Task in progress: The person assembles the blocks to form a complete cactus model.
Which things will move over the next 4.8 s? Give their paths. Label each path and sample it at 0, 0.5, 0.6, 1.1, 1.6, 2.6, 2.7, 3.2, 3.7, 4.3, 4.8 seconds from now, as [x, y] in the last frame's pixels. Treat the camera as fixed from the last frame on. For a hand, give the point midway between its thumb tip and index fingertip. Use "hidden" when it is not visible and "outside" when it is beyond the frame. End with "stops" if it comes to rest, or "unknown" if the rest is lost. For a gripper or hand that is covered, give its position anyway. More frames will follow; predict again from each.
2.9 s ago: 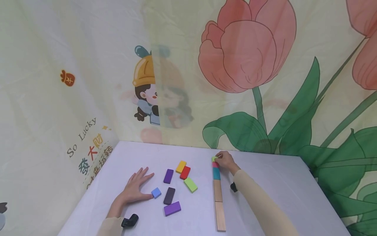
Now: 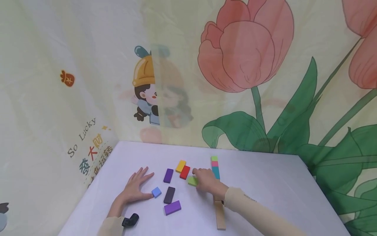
long light green block: [193, 182] [199, 181] [199, 180] [202, 179] [204, 179] [205, 183] [205, 183] [205, 184] [206, 184] [205, 181] [206, 181]
right hand: [192, 181] [199, 180] [199, 180] [202, 180] [205, 180] [207, 184] [207, 184] [208, 179] [209, 186] [208, 183] [208, 183]

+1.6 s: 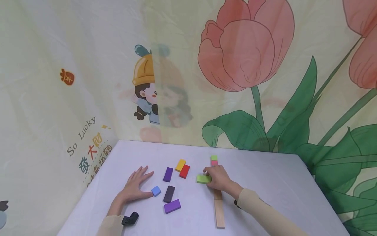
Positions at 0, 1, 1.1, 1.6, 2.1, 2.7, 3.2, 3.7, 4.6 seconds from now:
right hand: [204, 179] [206, 183] [206, 183] [207, 178] [208, 185] [208, 182] [208, 182] [191, 173] [182, 169]

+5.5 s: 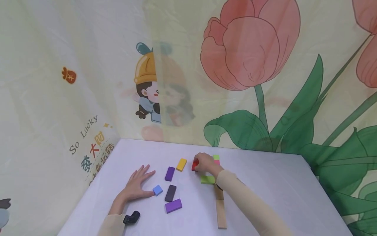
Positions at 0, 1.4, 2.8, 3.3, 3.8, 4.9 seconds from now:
red block: [195, 165] [202, 169] stops
right hand: [193, 167] [199, 167] [178, 167] [177, 165] [156, 185] [154, 189]

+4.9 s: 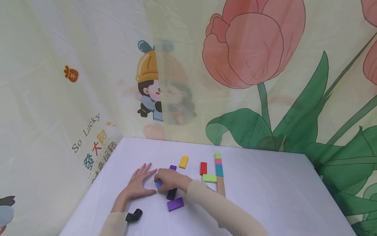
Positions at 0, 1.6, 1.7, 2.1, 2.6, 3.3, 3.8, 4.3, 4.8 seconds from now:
small blue square block: [158, 184] [202, 158] stops
yellow block: [184, 162] [184, 162] [184, 162] [184, 162] [184, 162] [183, 163] [191, 161] [229, 176] [244, 181]
right hand: [156, 187] [201, 157] [201, 158] [202, 158] [200, 155] [180, 164] [187, 162] [224, 178] [240, 184]

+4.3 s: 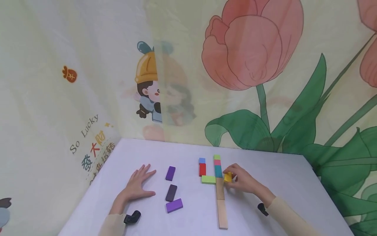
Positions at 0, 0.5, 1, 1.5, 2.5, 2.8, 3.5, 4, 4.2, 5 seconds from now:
yellow block: [228, 177] [243, 182] [242, 184] [239, 185] [231, 192] stops
purple rectangular block: [174, 206] [174, 206] [174, 206] [174, 206] [174, 206] [174, 206] [174, 206] [171, 207] [171, 207] [178, 196]
right hand: [223, 179] [239, 185] [239, 183] [237, 185] [232, 195] [226, 188] [169, 206] [169, 210] [169, 209] [174, 198]

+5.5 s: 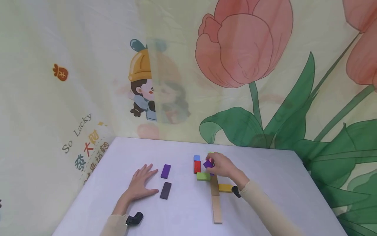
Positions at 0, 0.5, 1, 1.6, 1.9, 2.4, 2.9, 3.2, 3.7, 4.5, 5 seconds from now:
purple rectangular block: [209, 164] [229, 167] [231, 175] [231, 178] [231, 179] [231, 178] [231, 178] [231, 178] [232, 175] stops
right hand: [205, 166] [226, 165] [229, 173] [229, 176] [229, 176] [230, 184] [230, 184] [230, 184] [229, 169] [196, 159] [196, 159]

